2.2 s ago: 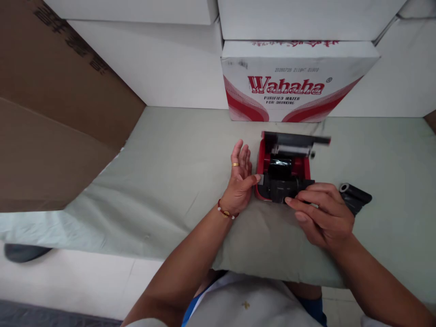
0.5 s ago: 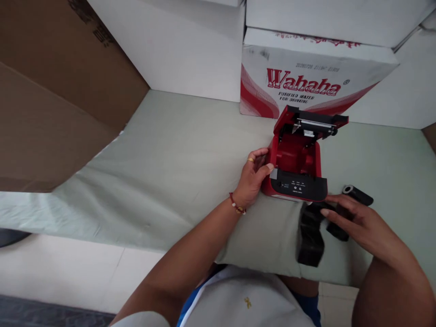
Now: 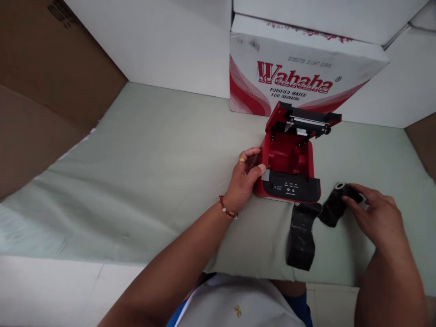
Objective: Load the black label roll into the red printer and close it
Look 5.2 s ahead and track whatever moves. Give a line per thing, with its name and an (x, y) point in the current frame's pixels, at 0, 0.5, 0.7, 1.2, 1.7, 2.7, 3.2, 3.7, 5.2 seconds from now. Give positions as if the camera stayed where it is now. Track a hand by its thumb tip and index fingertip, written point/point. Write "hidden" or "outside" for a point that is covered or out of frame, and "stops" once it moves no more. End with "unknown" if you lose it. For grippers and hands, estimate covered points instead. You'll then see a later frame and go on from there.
black label roll: (348, 193) (335, 162) (296, 152) (288, 156) (289, 167) hidden hidden hidden (288, 159)
left hand: (266, 164)/(261, 152) (264, 164)/(261, 151) (285, 209)/(280, 164) (287, 205)/(297, 191) (286, 203)/(298, 192) (264, 171)/(256, 144) (271, 171)/(259, 134) (273, 175)/(248, 131) (260, 158)/(256, 155)
right hand: (341, 194)/(340, 189) (334, 175)/(328, 158) (296, 156)/(291, 144) (293, 150)/(285, 143) unknown

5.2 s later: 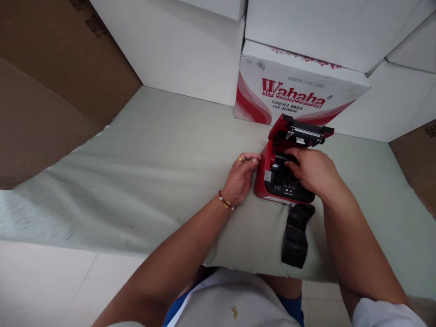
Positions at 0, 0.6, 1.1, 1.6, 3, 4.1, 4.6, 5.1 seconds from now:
black label roll: (299, 221) (299, 221) (299, 221) (299, 221) (291, 160) (282, 165) hidden hidden
black label roll: (285, 163) (282, 162) (283, 161) (329, 165) (311, 232) stops
left hand: (261, 160)/(257, 158) (266, 163)/(260, 157) (269, 167)/(261, 155) (270, 168)/(263, 155) (265, 168)/(262, 156) (284, 211)/(297, 203) (286, 209)/(297, 201) (270, 169)/(256, 138)
right hand: (290, 163)/(284, 155) (287, 165)/(284, 153) (289, 163)/(287, 156) (329, 172)/(326, 162) (292, 163)/(287, 151) unknown

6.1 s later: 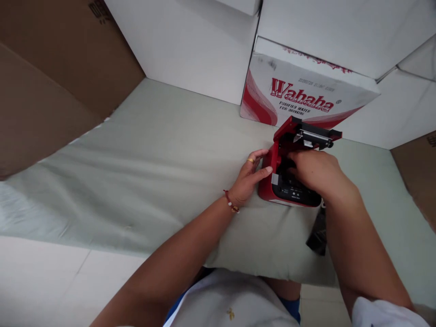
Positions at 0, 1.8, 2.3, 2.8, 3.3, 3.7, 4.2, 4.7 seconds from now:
black label roll: (289, 171) (315, 226) stops
black label roll: (318, 231) (346, 195) (291, 159) (290, 168) (290, 168) (290, 168) hidden hidden
left hand: (272, 168)/(268, 152) (274, 172)/(270, 154) (275, 171)/(270, 154) (282, 181)/(272, 156) (291, 193)/(276, 157) (290, 195)/(274, 156) (282, 193)/(287, 182) (276, 175)/(265, 141)
right hand: (292, 168)/(288, 163) (342, 210)/(333, 193) (297, 163)/(291, 151) (304, 204)/(297, 192) (361, 176)/(349, 162) (353, 146)/(323, 145) (324, 178)/(308, 173) (307, 206)/(299, 196)

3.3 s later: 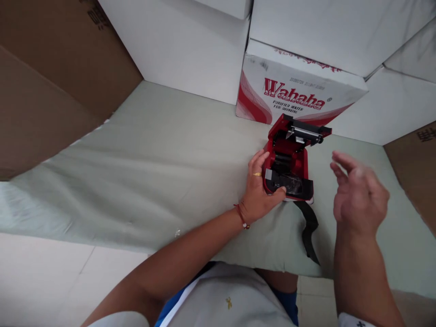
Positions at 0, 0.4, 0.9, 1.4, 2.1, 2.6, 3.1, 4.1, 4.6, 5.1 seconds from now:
black label roll: (309, 219) (309, 219) (309, 219) (309, 219) (309, 219) (309, 219) (309, 219) (331, 193) (316, 189) (287, 157)
black label roll: (283, 162) (283, 162) hidden hidden (283, 164) (288, 157) (346, 198) hidden hidden hidden
left hand: (285, 188)/(270, 153) (284, 190)/(268, 153) (277, 188)/(281, 178) (270, 171)/(259, 139) (270, 174)/(262, 144) (272, 173)/(264, 145) (270, 171)/(266, 148) stops
right hand: (349, 169)/(338, 156) (341, 141)/(314, 142) (316, 173)/(300, 169) (300, 200)/(291, 190) (291, 162)/(285, 156) (283, 167)/(285, 157) (342, 194)/(347, 198) (325, 201)/(326, 189) (320, 192)/(323, 182) (283, 157)/(287, 156)

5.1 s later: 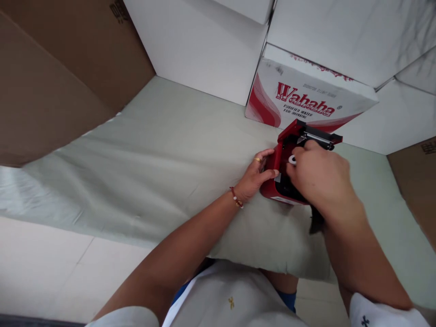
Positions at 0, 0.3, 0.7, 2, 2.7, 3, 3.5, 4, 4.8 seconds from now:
red printer with black lid: (287, 168) (283, 168) (294, 170) (292, 170) (293, 166) (295, 167) (296, 167) (297, 170) (295, 170)
black label roll: (296, 161) (284, 172) (295, 163) (294, 156) (290, 167) (290, 167) (290, 167) hidden hidden
left hand: (280, 172)/(275, 152) (281, 172)/(276, 152) (281, 171)/(275, 152) (280, 170)/(275, 153) (280, 177)/(277, 155) (290, 204)/(304, 191) (290, 198)/(297, 194) (291, 198)/(296, 192) (280, 172)/(278, 132)
right hand: (292, 161)/(295, 160) (287, 160)/(286, 160) (307, 161)/(297, 157) (294, 161)/(292, 152) (296, 201)/(292, 178) (296, 216)/(295, 192) (359, 140)/(336, 130) (326, 180)/(308, 173) (316, 206)/(300, 193)

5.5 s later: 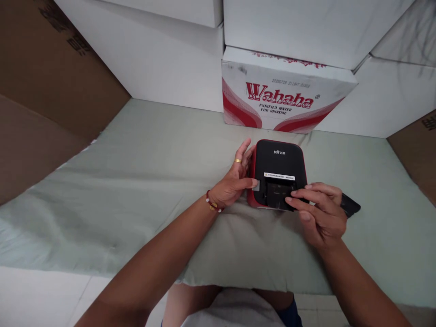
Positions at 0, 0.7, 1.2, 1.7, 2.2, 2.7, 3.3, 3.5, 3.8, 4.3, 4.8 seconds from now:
black label roll: hidden (275, 169) (278, 162) (289, 191) (303, 228) stops
black label roll: (350, 205) (350, 205) (350, 205) (350, 205) (347, 199) (364, 205) (281, 162) (274, 170) (274, 170) (274, 170) hidden
left hand: (260, 184)/(251, 137) (263, 182)/(256, 140) (263, 177)/(260, 140) (263, 176)/(262, 142) (262, 176)/(262, 143) (262, 175)/(262, 143) (263, 176)/(263, 143) (263, 176)/(263, 143) (265, 182)/(260, 151) (276, 209)/(293, 207) (277, 206)/(286, 211)
right hand: (301, 210)/(286, 198) (285, 167)/(281, 166) (281, 166)/(279, 159) unknown

